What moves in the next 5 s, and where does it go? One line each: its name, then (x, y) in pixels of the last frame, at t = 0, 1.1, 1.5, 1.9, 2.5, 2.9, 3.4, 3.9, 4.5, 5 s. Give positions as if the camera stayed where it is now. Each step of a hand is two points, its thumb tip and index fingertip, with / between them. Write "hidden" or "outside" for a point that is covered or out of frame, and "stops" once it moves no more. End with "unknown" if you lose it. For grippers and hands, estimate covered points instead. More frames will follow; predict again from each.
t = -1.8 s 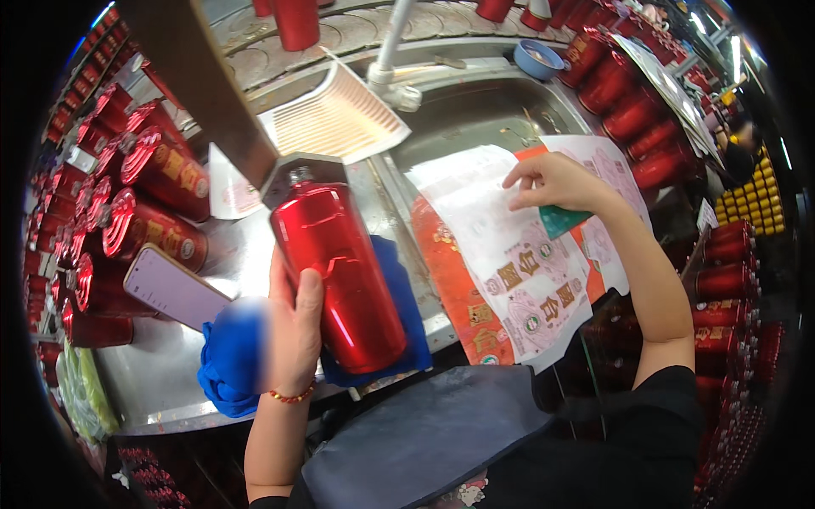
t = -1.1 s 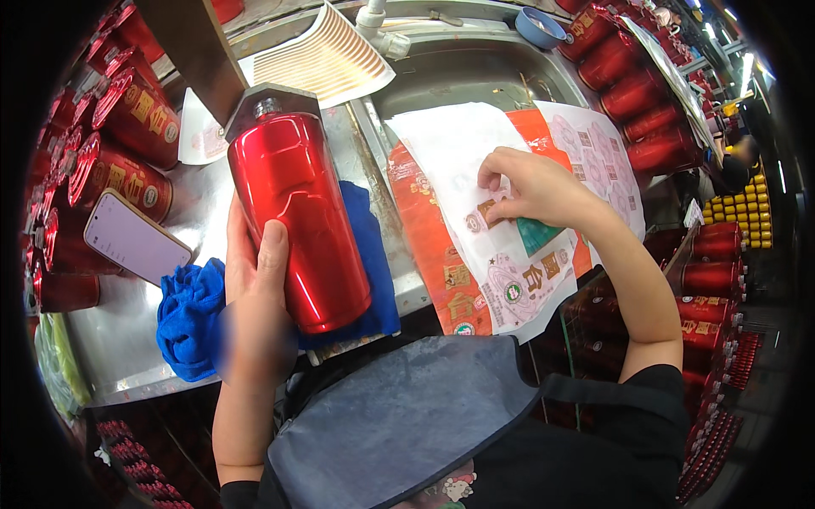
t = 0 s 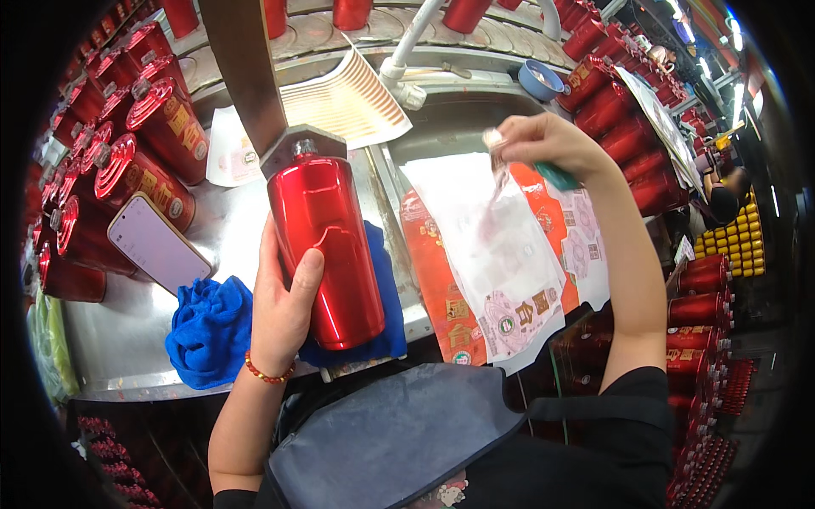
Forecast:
green plastic squeegee: (558, 176) (491, 287) (403, 256) (399, 253) (402, 248) (400, 245) (389, 240) (430, 265) (437, 291) (438, 318)
decal with gold characters: (494, 193) (408, 271) (339, 255) (335, 253) (335, 250) (333, 251) (332, 251) (333, 250) (343, 244) (341, 240)
left hand: (317, 248)/(289, 201) (277, 246)/(277, 195) (358, 306)/(280, 227) (354, 297)/(281, 223) (356, 295)/(285, 212) (316, 234)/(264, 186) (306, 210)/(275, 172) (289, 223)/(281, 188) (300, 278)/(284, 231) (312, 288)/(293, 237)
right hand: (503, 157)/(495, 157) (431, 223)/(413, 219) (348, 216)/(337, 203) (343, 203)/(343, 197) (340, 199)/(342, 192) (330, 197)/(335, 189) (326, 187)/(333, 180) (371, 208)/(360, 195) (375, 239)/(363, 226) (374, 284)/(367, 237)

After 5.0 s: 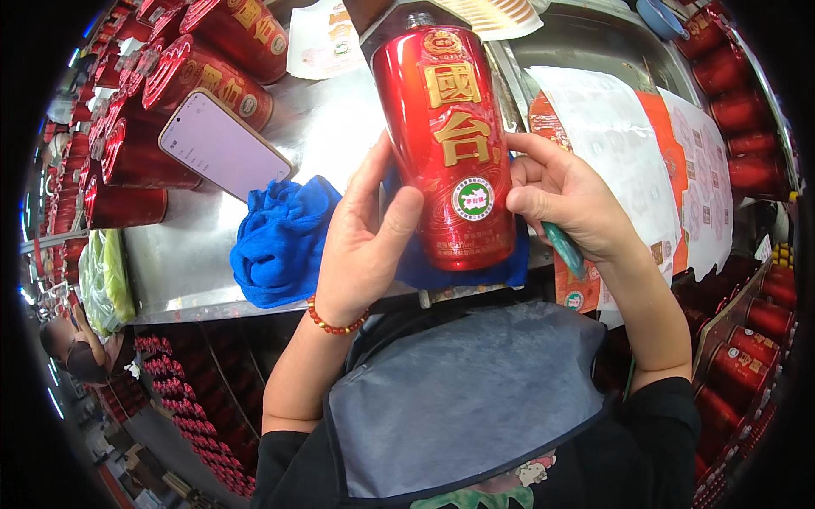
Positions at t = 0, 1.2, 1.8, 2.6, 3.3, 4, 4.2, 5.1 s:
glossy red bottle: (450, 146) (442, 147) (441, 147) (444, 146) (447, 142) (443, 142) (432, 143) (399, 138)
green plastic squeegee: (564, 248) (549, 263) (545, 262) (558, 244) (556, 242) (574, 172) (530, 183) (462, 333)
decal with gold characters: (462, 137) (451, 147) (447, 144) (452, 140) (455, 131) (450, 130) (438, 133) (393, 136)
left hand: (420, 192)/(397, 132) (405, 42)/(386, 50) (421, 33)/(381, 48) (422, 167)/(399, 115) (401, 161)/(405, 117) (428, 177)/(410, 123) (418, 180)/(402, 127) (435, 281)/(357, 151)
right hand: (501, 195)/(486, 141) (477, 211)/(477, 125) (474, 209)/(476, 125) (497, 181)/(482, 140) (496, 184)/(481, 136) (571, 102)/(530, 107) (544, 170)/(525, 121) (478, 314)/(486, 304)

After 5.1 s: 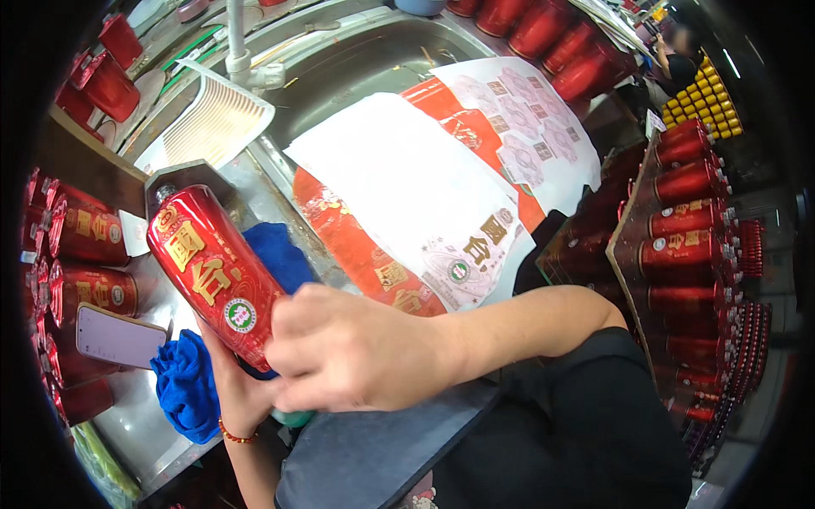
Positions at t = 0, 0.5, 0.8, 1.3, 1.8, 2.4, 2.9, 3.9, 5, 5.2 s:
glossy red bottle: (216, 274) (220, 270) (235, 267) (239, 262) (238, 271) (237, 272) (239, 271) (249, 273) (240, 273) (240, 274)
green plastic squeegee: (293, 415) (272, 424) (284, 354) (269, 325) (290, 256) (269, 201) (232, 237) (189, 178) (271, 180) (275, 225)
decal with gold characters: (211, 275) (228, 258) (254, 244) (257, 237) (235, 274) (236, 276) (251, 269) (263, 273) (245, 281) (244, 281)
left hand: (299, 371)/(200, 296) (267, 331)/(185, 291) (309, 335)/(193, 282) (307, 326)/(196, 281) (296, 342)/(216, 293) (310, 338)/(187, 290) (319, 332)/(184, 279) (324, 338)/(197, 281) stops
right hand: (302, 394)/(299, 386) (299, 404)/(289, 389) (320, 350)/(267, 340) (308, 358)/(264, 348) (291, 262)/(288, 242) (270, 228)/(257, 203) (237, 252)/(220, 233) (195, 202)/(182, 189) (255, 188)/(256, 176) (271, 212)/(267, 198)

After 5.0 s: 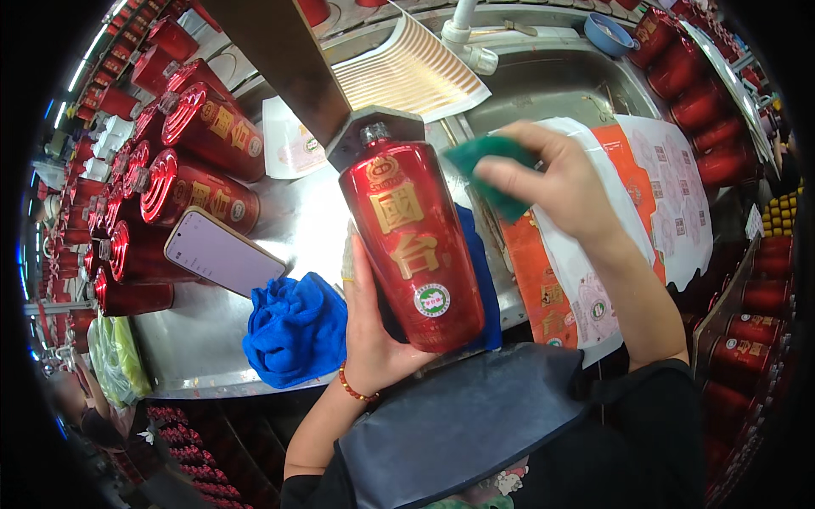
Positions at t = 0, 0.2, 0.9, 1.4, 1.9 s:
green plastic squeegee: (494, 172) (480, 214) (475, 299) (507, 288) (500, 302)
decal with gold characters: (415, 252) (412, 251) (438, 237) (439, 227) (458, 225)
left hand: (461, 332)/(352, 233) (460, 330)/(354, 231) (467, 321)/(361, 226) (464, 320)/(362, 222) (473, 310)/(360, 225)
right hand: (480, 173)/(474, 160) (484, 201)/(477, 185) (498, 315)/(463, 297) (509, 269)/(508, 248) (510, 330)/(481, 321)

